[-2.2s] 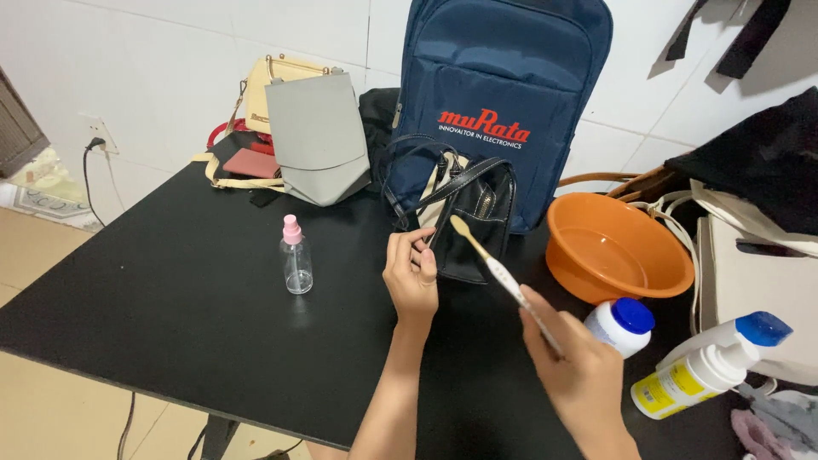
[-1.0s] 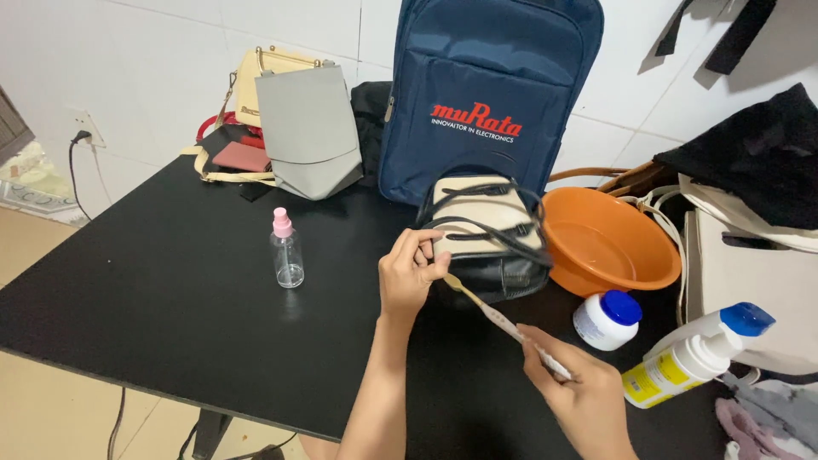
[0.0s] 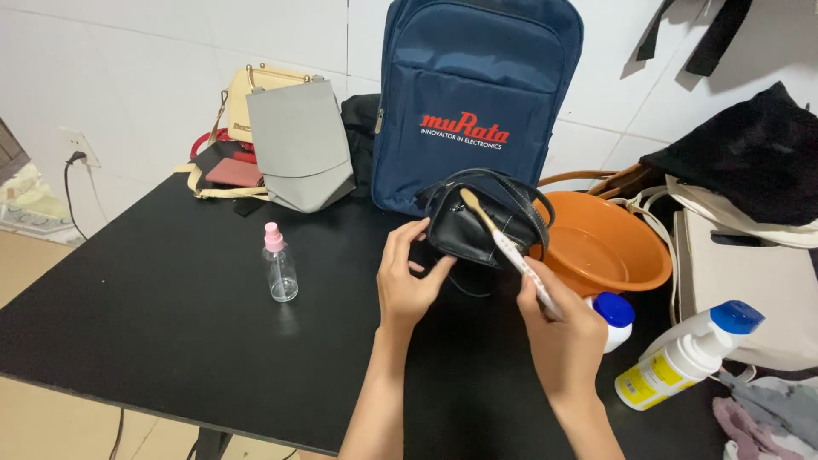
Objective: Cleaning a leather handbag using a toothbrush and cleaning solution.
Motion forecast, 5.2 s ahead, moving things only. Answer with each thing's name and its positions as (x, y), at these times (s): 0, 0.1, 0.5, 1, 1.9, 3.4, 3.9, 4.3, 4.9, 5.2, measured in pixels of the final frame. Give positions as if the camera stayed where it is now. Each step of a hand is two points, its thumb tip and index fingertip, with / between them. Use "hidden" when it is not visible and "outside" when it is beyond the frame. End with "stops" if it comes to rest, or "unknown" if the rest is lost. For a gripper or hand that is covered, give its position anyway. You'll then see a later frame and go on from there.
white and yellow toothbrush: (510, 252) (500, 260) (496, 275) (489, 302) (512, 307) (561, 335) (565, 327) (560, 322) (569, 336) (579, 339)
left hand: (450, 257)/(429, 222) (439, 252)/(423, 221) (439, 251)/(426, 224) (439, 253)/(427, 226) (440, 250)/(429, 226) (439, 253)/(428, 227) (447, 255)/(438, 232) (451, 255)/(440, 231) (449, 255)/(442, 235) (456, 261)/(448, 238)
right hand: (530, 282)/(526, 263) (518, 295)/(515, 269) (516, 310)/(517, 283) (506, 340)/(504, 313) (535, 345)/(530, 321) (578, 375)/(579, 349) (584, 365)/(585, 345) (579, 360)/(579, 340) (587, 372)/(590, 355) (594, 376)/(594, 353)

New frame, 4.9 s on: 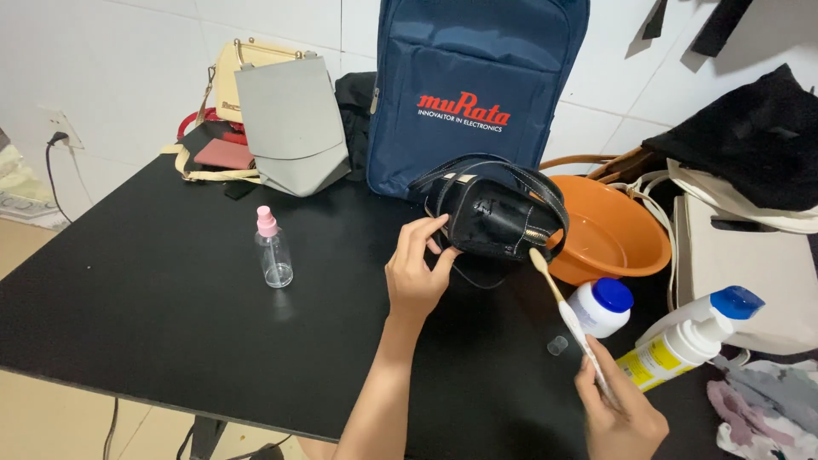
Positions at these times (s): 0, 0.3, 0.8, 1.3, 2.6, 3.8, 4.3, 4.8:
white and yellow toothbrush: (573, 323) (583, 326) (580, 327) (570, 321) (538, 291) (551, 310) (569, 275) (556, 288)
right hand: (589, 360)/(593, 343) (597, 363)/(598, 341) (595, 360)/(597, 341) (583, 359)/(589, 339) (548, 336)/(555, 309) (565, 350)/(572, 329) (581, 316)/(589, 291) (573, 327)/(579, 307)

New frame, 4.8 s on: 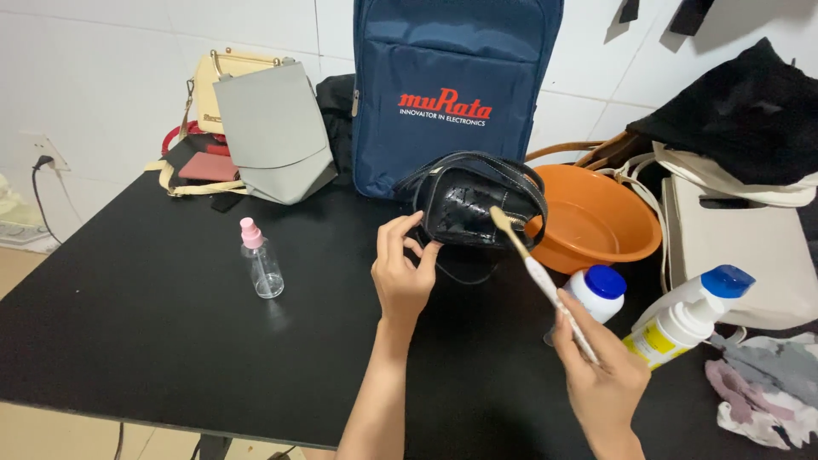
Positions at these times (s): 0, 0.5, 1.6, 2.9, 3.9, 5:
cream and black leather handbag: (476, 206) (476, 205) (484, 210) (420, 203) (437, 200) (428, 205)
white and yellow toothbrush: (543, 279) (524, 279) (595, 316) (536, 243) (504, 260) (468, 278)
left hand: (435, 236)/(420, 218) (432, 237)/(418, 217) (437, 243)/(423, 215) (351, 247)/(343, 240) (395, 234)/(396, 261) (376, 234)/(384, 273)
right hand: (562, 317)/(567, 296) (544, 326)/(547, 294) (609, 342)/(616, 327) (546, 272)/(547, 254) (520, 286)/(522, 267) (483, 308)/(484, 287)

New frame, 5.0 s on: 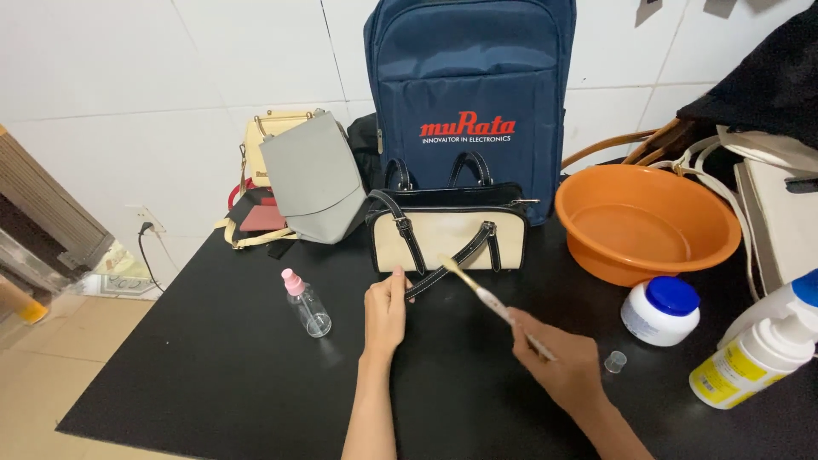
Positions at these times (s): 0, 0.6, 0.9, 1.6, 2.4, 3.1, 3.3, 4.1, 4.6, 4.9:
white and yellow toothbrush: (496, 304) (511, 290) (519, 284) (482, 302) (484, 302) (487, 298) (503, 288) (498, 298) (504, 289) (506, 292)
left hand: (398, 268)/(412, 305) (392, 264)/(401, 299) (391, 263)/(400, 300) (385, 259)/(395, 296) (383, 258)/(391, 293) (385, 260)/(411, 274) (384, 259)/(409, 281) (350, 240)/(346, 220) (378, 184)/(371, 192) (386, 180)/(374, 193)
right hand: (516, 334)/(513, 312) (525, 325)/(526, 301) (530, 320)/(533, 295) (504, 333)/(499, 310) (505, 339)/(502, 310) (507, 331)/(504, 306) (519, 322)/(521, 299) (516, 327)/(516, 302) (523, 318)/(518, 296) (527, 318)/(517, 298)

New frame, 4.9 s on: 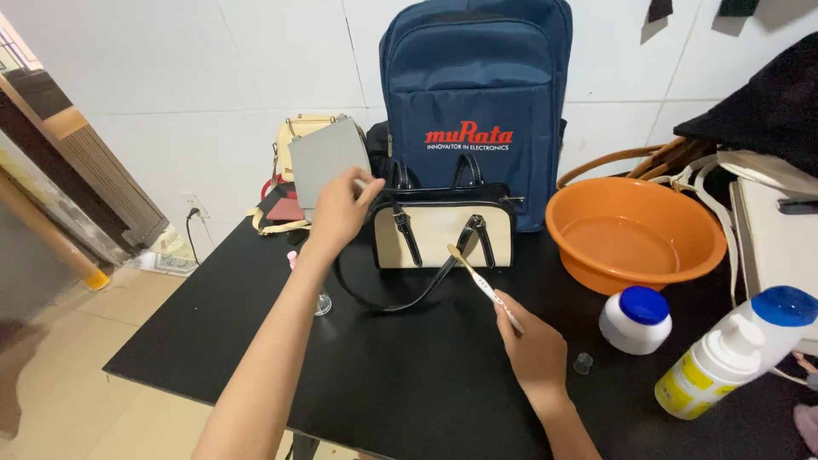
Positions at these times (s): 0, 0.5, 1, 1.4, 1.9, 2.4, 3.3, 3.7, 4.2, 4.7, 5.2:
white and yellow toothbrush: (486, 287) (481, 293) (449, 326) (457, 314) (464, 308) (470, 309) (432, 340) (457, 315) (470, 310) (456, 319) (452, 319)
left hand: (381, 179)/(372, 190) (390, 319)/(390, 294) (353, 318)/(363, 312) (354, 323)/(364, 321) stops
right hand: (502, 312)/(497, 295) (496, 317)/(492, 300) (467, 358)/(467, 331) (471, 348)/(471, 319) (478, 340)/(479, 314) (483, 340)/(486, 313) (454, 369)/(446, 344) (476, 352)/(472, 321) (486, 342)/(486, 314) (477, 351)/(471, 324) (471, 354)/(466, 324)

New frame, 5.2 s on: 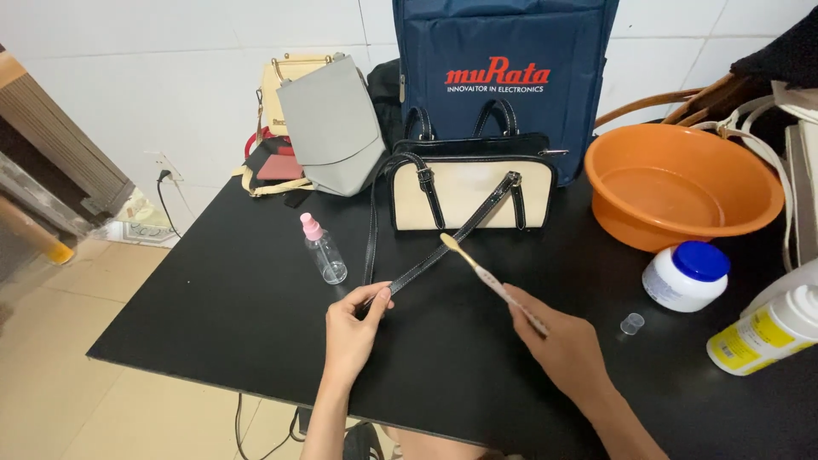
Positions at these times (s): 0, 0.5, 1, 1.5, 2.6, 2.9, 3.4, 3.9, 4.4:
white and yellow toothbrush: (492, 281) (545, 235) (481, 287) (477, 294) (499, 290) (486, 292) (466, 305) (530, 242) (488, 278)
right hand: (516, 318)/(509, 286) (557, 275)/(561, 242) (507, 325)/(501, 293) (503, 335)/(497, 301) (520, 321)/(516, 299) (508, 325)/(503, 296) (498, 337)/(484, 308) (537, 284)/(538, 257) (508, 317)/(504, 284)

